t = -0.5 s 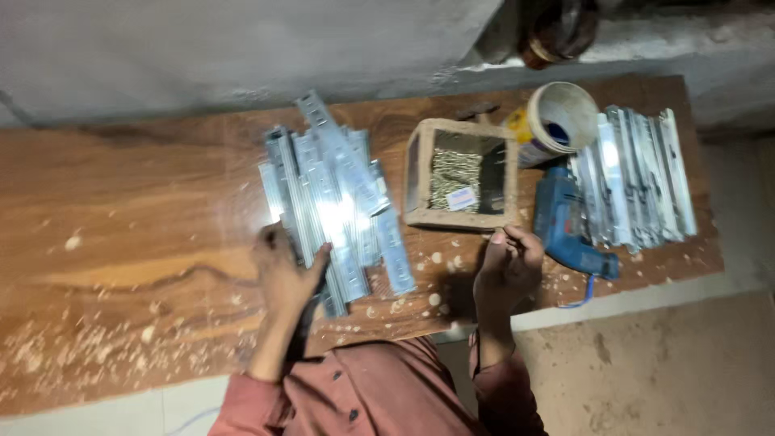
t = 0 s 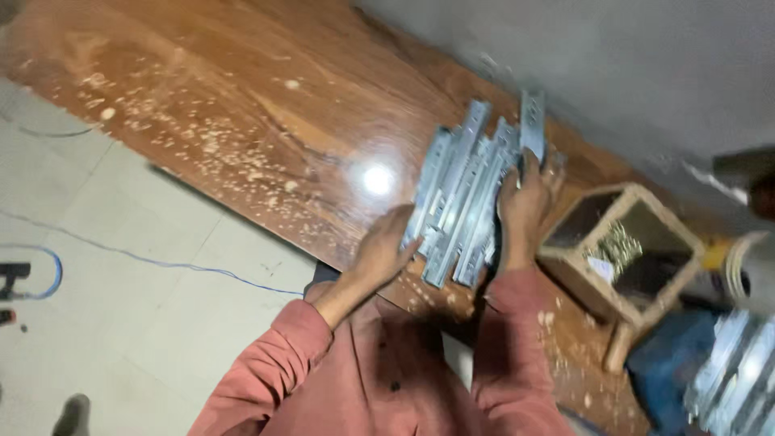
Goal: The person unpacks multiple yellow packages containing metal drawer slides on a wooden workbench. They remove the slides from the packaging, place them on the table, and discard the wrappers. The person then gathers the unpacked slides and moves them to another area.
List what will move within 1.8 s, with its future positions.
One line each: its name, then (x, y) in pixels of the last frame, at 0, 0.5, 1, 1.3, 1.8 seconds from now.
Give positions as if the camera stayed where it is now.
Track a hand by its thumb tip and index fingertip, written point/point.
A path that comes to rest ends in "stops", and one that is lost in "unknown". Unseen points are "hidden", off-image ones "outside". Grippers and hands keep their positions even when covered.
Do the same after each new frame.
left hand: (422, 253)/(415, 219) (348, 240)/(355, 220) (15, 201)/(34, 194) outside outside

